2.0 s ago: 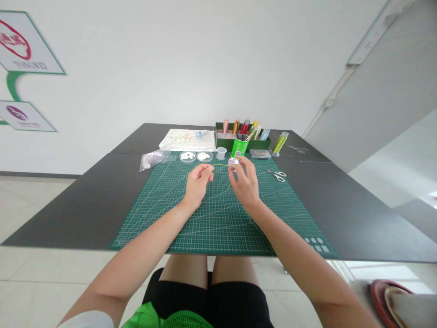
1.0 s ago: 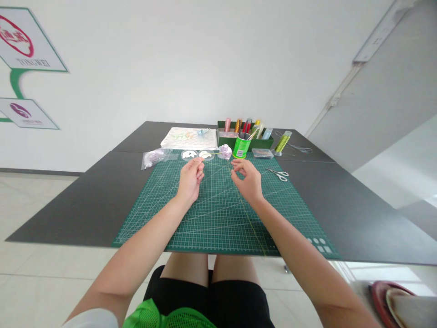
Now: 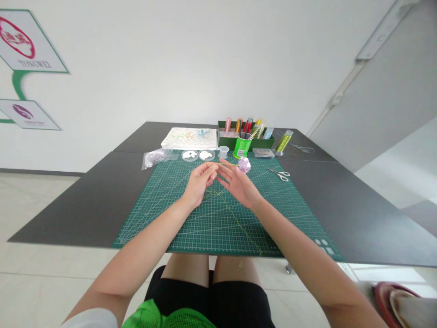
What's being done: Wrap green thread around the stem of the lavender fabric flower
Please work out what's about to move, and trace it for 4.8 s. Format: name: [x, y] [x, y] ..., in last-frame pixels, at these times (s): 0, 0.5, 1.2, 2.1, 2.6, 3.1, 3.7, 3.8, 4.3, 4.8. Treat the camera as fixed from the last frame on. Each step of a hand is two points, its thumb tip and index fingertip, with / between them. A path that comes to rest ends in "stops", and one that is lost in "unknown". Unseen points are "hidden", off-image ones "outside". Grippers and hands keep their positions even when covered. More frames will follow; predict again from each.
lavender fabric flower with stem: [244, 165] [251, 163] [252, 166] [251, 165] [248, 163] [249, 167] [247, 166] [241, 158] [243, 177] [254, 205]
green thread: [234, 215] [235, 217] [234, 216] [234, 216] [235, 215] [235, 216] [236, 216] [238, 216] [248, 216] [258, 224]
left hand: [219, 164]/[217, 171] [225, 178]/[225, 184] [227, 180]/[226, 187] [225, 180]/[225, 184] [223, 177]/[223, 183] [225, 173]/[226, 181] [223, 174]/[222, 179] [219, 172]/[219, 177] [218, 178]/[219, 183] [228, 193]/[227, 199]
right hand: [233, 165]/[218, 161] [232, 165]/[237, 179] [226, 170]/[234, 186] [229, 168]/[217, 174] [227, 173]/[227, 179] [227, 174]/[226, 179] [226, 175]/[226, 180] [224, 178]/[223, 182] [242, 176]/[234, 178] [252, 169]/[240, 161]

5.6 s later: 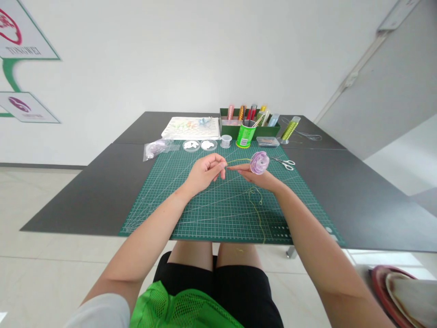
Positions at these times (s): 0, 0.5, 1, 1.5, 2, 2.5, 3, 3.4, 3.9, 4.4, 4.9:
lavender fabric flower with stem: [259, 163] [239, 147] [242, 179] [262, 196] [266, 182] [235, 137] [233, 138] [243, 155] [237, 144] [248, 152] [253, 155]
green thread: [257, 208] [257, 209] [258, 207] [263, 218] [263, 213] [241, 206] [228, 203] [238, 214] [257, 198] [259, 207] [258, 211]
left hand: [227, 163]/[225, 168] [212, 154]/[212, 158] [220, 167]/[220, 172] [236, 183]/[234, 187] [237, 175]/[233, 177] [225, 157]/[220, 162] [221, 156]/[217, 161] [220, 165]/[218, 168] [221, 157]/[217, 162] [230, 162]/[223, 167] [231, 166]/[229, 170]
right hand: [236, 173]/[230, 173] [233, 181]/[225, 181] [244, 178]/[231, 180] [258, 155]/[239, 158] [248, 155]/[230, 168] [232, 167]/[217, 180] [259, 147]/[259, 151] [249, 162]/[224, 162] [280, 142]/[273, 157] [226, 166]/[219, 158] [230, 162]/[228, 165]

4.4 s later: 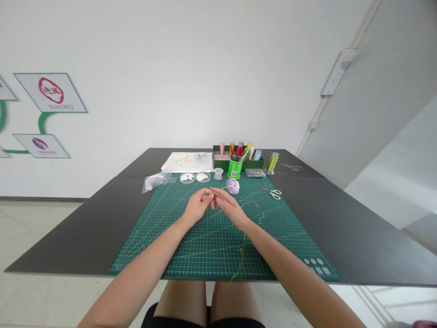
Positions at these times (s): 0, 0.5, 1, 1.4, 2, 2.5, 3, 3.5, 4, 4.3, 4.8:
lavender fabric flower with stem: [232, 186] [237, 188] [238, 189] [237, 187] [240, 186] [235, 187] [234, 187] [234, 187] [225, 179] [227, 189] [240, 208]
left hand: [217, 195]/[213, 199] [219, 198]/[218, 201] [219, 196]/[221, 202] [223, 201]/[221, 205] [220, 202]/[220, 204] [220, 204]/[220, 207] [219, 202]/[218, 205] [218, 199]/[216, 203] [212, 195]/[211, 199] [208, 197]/[209, 201] [216, 215]/[217, 217]
right hand: [214, 199]/[209, 190] [218, 194]/[218, 197] [218, 195]/[219, 199] [219, 195]/[221, 201] [221, 193]/[223, 198] [217, 197]/[222, 203] [217, 197]/[221, 203] [216, 197]/[218, 202] [216, 202]/[217, 204] [226, 196]/[222, 198] [235, 192]/[228, 188]

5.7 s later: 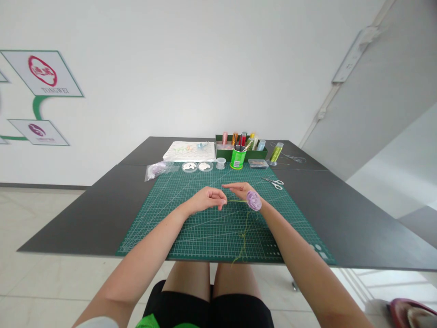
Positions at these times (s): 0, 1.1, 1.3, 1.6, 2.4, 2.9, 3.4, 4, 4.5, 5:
lavender fabric flower with stem: [253, 200] [235, 190] [240, 199] [251, 217] [242, 178] [230, 181] [226, 170] [217, 161] [232, 172] [234, 173]
green thread: [247, 223] [247, 222] [246, 223] [244, 232] [246, 221] [246, 220] [246, 221] [247, 221] [254, 202] [255, 201]
left hand: [228, 204]/[225, 205] [213, 189]/[213, 192] [218, 196]/[218, 200] [227, 209]/[225, 211] [222, 187]/[219, 189] [210, 186]/[212, 181] [210, 183]/[212, 184] [211, 181]/[214, 182] [222, 188]/[222, 191] [224, 190]/[223, 192]
right hand: [227, 190]/[222, 189] [233, 196]/[225, 196] [238, 190]/[228, 190] [243, 180]/[229, 185] [230, 184]/[223, 200] [230, 187]/[223, 201] [231, 180]/[228, 195] [237, 180]/[236, 178] [221, 182]/[218, 186] [221, 183]/[223, 188]

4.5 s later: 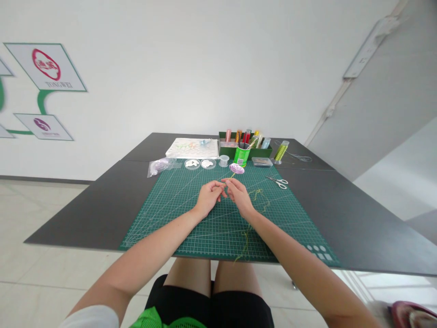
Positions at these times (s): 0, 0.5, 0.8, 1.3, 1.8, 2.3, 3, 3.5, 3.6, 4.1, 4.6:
lavender fabric flower with stem: [236, 169] [238, 171] [243, 176] [242, 176] [241, 175] [241, 176] [237, 174] [232, 174] [234, 174] [231, 168] [233, 177]
green thread: [258, 200] [259, 199] [260, 199] [260, 199] [261, 198] [260, 198] [261, 198] [261, 198] [261, 198] [260, 198] [248, 223]
left hand: [225, 186]/[225, 189] [227, 188]/[227, 190] [223, 183]/[227, 191] [227, 192]/[229, 191] [226, 193]/[231, 193] [227, 192]/[229, 191] [226, 189]/[226, 192] [225, 190]/[225, 194] [225, 190]/[226, 193] [220, 184]/[221, 189] [212, 183]/[214, 188]
right hand: [224, 180]/[221, 183] [224, 181]/[226, 185] [225, 182]/[227, 186] [225, 182]/[227, 187] [226, 182]/[228, 189] [226, 184]/[227, 189] [226, 183]/[228, 189] [225, 184]/[232, 190] [225, 183]/[229, 188] [224, 186]/[224, 190] [222, 192]/[222, 195]

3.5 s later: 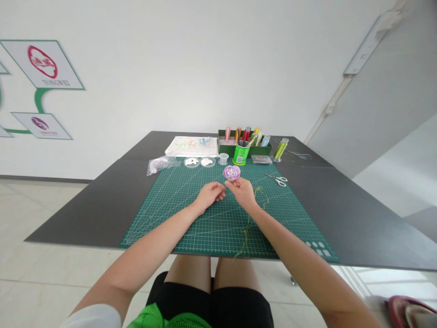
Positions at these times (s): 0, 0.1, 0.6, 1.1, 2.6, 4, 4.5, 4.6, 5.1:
lavender fabric flower with stem: [231, 172] [233, 172] [231, 166] [233, 175] [253, 207] [239, 196] [254, 226] [257, 225] [244, 174]
green thread: [260, 196] [260, 196] [259, 196] [248, 220] [247, 225] [251, 214] stops
left hand: [225, 188]/[225, 192] [225, 187]/[225, 191] [219, 182]/[220, 187] [211, 181]/[213, 186] [231, 201]/[228, 203] [218, 188]/[219, 191] [233, 206]/[232, 210] [235, 208]/[233, 210] [222, 181]/[220, 183]
right hand: [224, 182]/[231, 188] [225, 181]/[229, 186] [224, 184]/[224, 187] [222, 190]/[221, 193] [234, 179]/[230, 179] [241, 186]/[232, 189] [241, 175]/[232, 174] [238, 176]/[229, 174] [230, 186]/[227, 188]

